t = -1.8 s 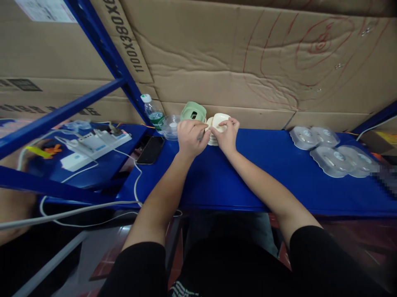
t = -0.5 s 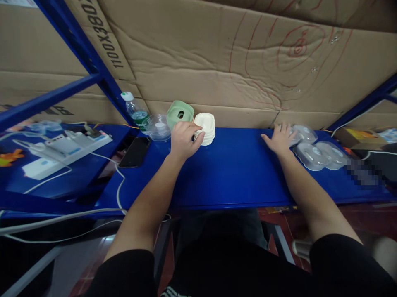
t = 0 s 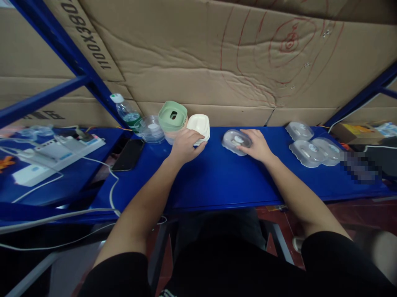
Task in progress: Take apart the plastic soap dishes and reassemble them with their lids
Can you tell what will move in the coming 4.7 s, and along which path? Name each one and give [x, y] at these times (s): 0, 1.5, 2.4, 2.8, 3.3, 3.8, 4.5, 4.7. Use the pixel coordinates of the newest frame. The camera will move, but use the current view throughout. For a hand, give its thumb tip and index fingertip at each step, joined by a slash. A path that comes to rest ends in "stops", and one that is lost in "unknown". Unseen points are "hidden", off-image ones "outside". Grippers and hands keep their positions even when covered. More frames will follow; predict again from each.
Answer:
clear soap dish lid: [237, 139] [130, 97] [150, 126] stops
grey slotted soap dish: [236, 143] [225, 152] [225, 151] [226, 151] [228, 148] [226, 146] [228, 143] [231, 141]
left hand: [205, 142]/[204, 140] [140, 116]/[137, 117] [167, 122]/[163, 118] [220, 164]/[222, 148] [221, 164]/[222, 145] [220, 159]/[221, 145] [218, 154]/[221, 143] [217, 151]/[219, 138]
right hand: [236, 148]/[239, 132] [242, 139]/[243, 142] [233, 163]/[230, 139] [234, 159]/[234, 148] [237, 150]/[237, 144] [235, 156]/[236, 144] [238, 149]/[239, 141] [248, 144]/[243, 134]

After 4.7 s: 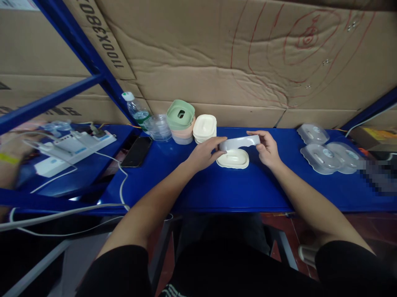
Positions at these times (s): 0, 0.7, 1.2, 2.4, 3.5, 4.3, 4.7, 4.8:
grey slotted soap dish: [239, 142] [223, 114] [181, 107] stops
cream soap dish tray: [233, 158] [233, 158] [234, 158] [203, 119] [205, 122] stops
clear soap dish lid: [321, 157] [321, 157] [321, 157] [321, 157] [277, 148] [235, 157] [234, 151] [239, 151]
grey slotted soap dish: [320, 159] [320, 159] [320, 159] [320, 159] [275, 151] [233, 163] stops
left hand: [224, 151]/[227, 138] [213, 139]/[205, 129] [184, 121]/[169, 108] [189, 125]/[174, 109] [195, 126]/[177, 110] [223, 151]/[230, 148] [218, 147]/[221, 135] [225, 157]/[230, 144]
right hand: [257, 146]/[251, 135] [253, 141]/[246, 135] [250, 155]/[241, 155] [205, 133]/[206, 128] [250, 145]/[256, 131] [237, 169]/[234, 144] [245, 146]/[244, 140] [251, 143]/[250, 140]

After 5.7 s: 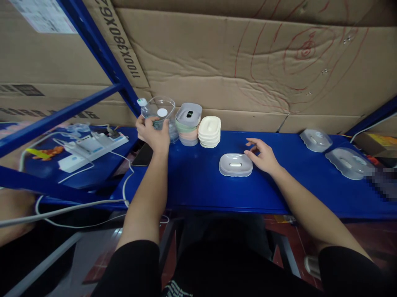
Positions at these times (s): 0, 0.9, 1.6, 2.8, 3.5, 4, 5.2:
clear soap dish lid: [158, 111] [166, 127] stops
grey slotted soap dish: [236, 164] [237, 163] [236, 158] [189, 110] stops
cream soap dish tray: hidden hidden [238, 171] [232, 170] [239, 135] [213, 120] [210, 124]
left hand: [166, 122]/[158, 120] [235, 172]/[237, 151] [231, 176]/[237, 148] [201, 121]/[179, 104] [195, 125]/[173, 109] [197, 128]/[178, 112] [207, 132]/[185, 113]
right hand: [245, 152]/[245, 140] [239, 178]/[233, 151] [241, 169]/[239, 148] [245, 188]/[231, 158] [244, 148]/[248, 137] [206, 131]/[214, 125] [279, 131]/[289, 123]

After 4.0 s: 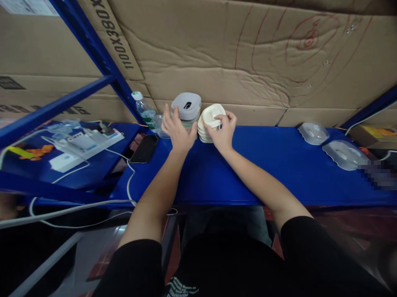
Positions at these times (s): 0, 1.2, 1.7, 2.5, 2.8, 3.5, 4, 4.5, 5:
clear soap dish lid: [314, 132] [317, 132] [294, 134] [265, 128] [250, 140] [158, 97] [158, 119] [168, 120] [168, 120]
grey slotted soap dish: [313, 134] [317, 136] [293, 138] [250, 148] [250, 148] [250, 148] [249, 148] [241, 151] [244, 149]
left hand: [198, 123]/[176, 106] [208, 127]/[185, 107] [214, 131]/[191, 108] [223, 139]/[213, 122] [239, 166]/[244, 150] [165, 115]/[137, 103] [164, 118]/[146, 107] [222, 147]/[219, 132] [223, 147]/[233, 139]
right hand: [207, 125]/[214, 119] [278, 125]/[289, 117] [284, 132]/[301, 124] [285, 123]/[270, 121] [266, 117]/[254, 122] [263, 126]/[257, 130] [247, 141]/[246, 137] [239, 164]/[234, 144] [252, 152]/[241, 139]

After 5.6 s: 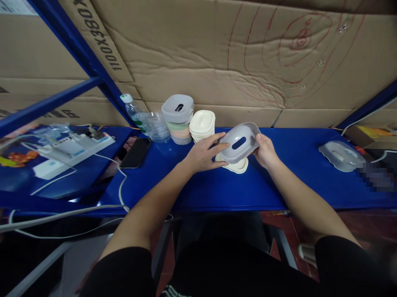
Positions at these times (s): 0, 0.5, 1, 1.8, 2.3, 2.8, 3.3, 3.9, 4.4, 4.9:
grey slotted soap dish: [239, 143] [175, 94] [175, 97] stops
cream soap dish tray: [235, 164] [235, 164] [232, 159] [241, 150] [237, 131] [205, 118] stops
clear soap dish lid: [342, 154] [342, 154] [342, 154] [342, 154] [342, 154] [335, 152] [264, 136] [253, 142] [251, 151] [239, 141]
grey slotted soap dish: [341, 157] [341, 157] [341, 157] [341, 157] [341, 157] [336, 155] [263, 139] [252, 147] [247, 152] [247, 152]
left hand: [226, 164]/[229, 145] [182, 122]/[165, 110] [177, 116]/[152, 93] [227, 159]/[231, 148] [220, 148]/[215, 144] [203, 131]/[197, 129] [202, 132]/[199, 130] [207, 136]/[204, 128] [226, 158]/[236, 154] [219, 160]/[210, 146]
right hand: [255, 133]/[245, 138] [248, 133]/[244, 136] [231, 176]/[225, 151] [248, 141]/[248, 147] [266, 126]/[266, 122] [299, 135]/[312, 134] [260, 146]/[262, 132] [255, 146]/[256, 133] [271, 144]/[250, 145] [280, 132]/[252, 137]

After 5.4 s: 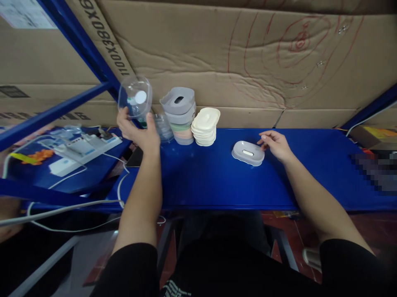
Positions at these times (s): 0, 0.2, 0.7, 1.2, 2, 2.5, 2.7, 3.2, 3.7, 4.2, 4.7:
clear soap dish lid: [136, 97] [147, 118] [155, 120] stops
grey slotted soap dish: [248, 153] [248, 153] [246, 152] [239, 154] [239, 150] [237, 148] [243, 149] [174, 85] [175, 90] [178, 92] [178, 92]
cream soap dish tray: hidden hidden hidden hidden [239, 163] [239, 163] [239, 163] [239, 163] [239, 163] [240, 162] [249, 127]
left hand: [149, 115]/[126, 109] [159, 120]/[136, 108] [164, 120]/[151, 111] [232, 164]/[232, 143] [228, 165]/[233, 144] [223, 152]/[225, 140] [231, 166]/[234, 148] [185, 118]/[168, 108] [180, 105]/[156, 83] [183, 116]/[156, 96] [206, 141]/[205, 135]
right hand: [260, 136]/[260, 136] [260, 136]/[260, 136] [249, 165]/[244, 144] [243, 165]/[237, 145] [244, 155]/[240, 139] [247, 153]/[247, 141] [255, 139]/[255, 139] [245, 156]/[244, 139] [243, 163]/[239, 145] [247, 179]/[236, 150] [247, 143]/[251, 128]

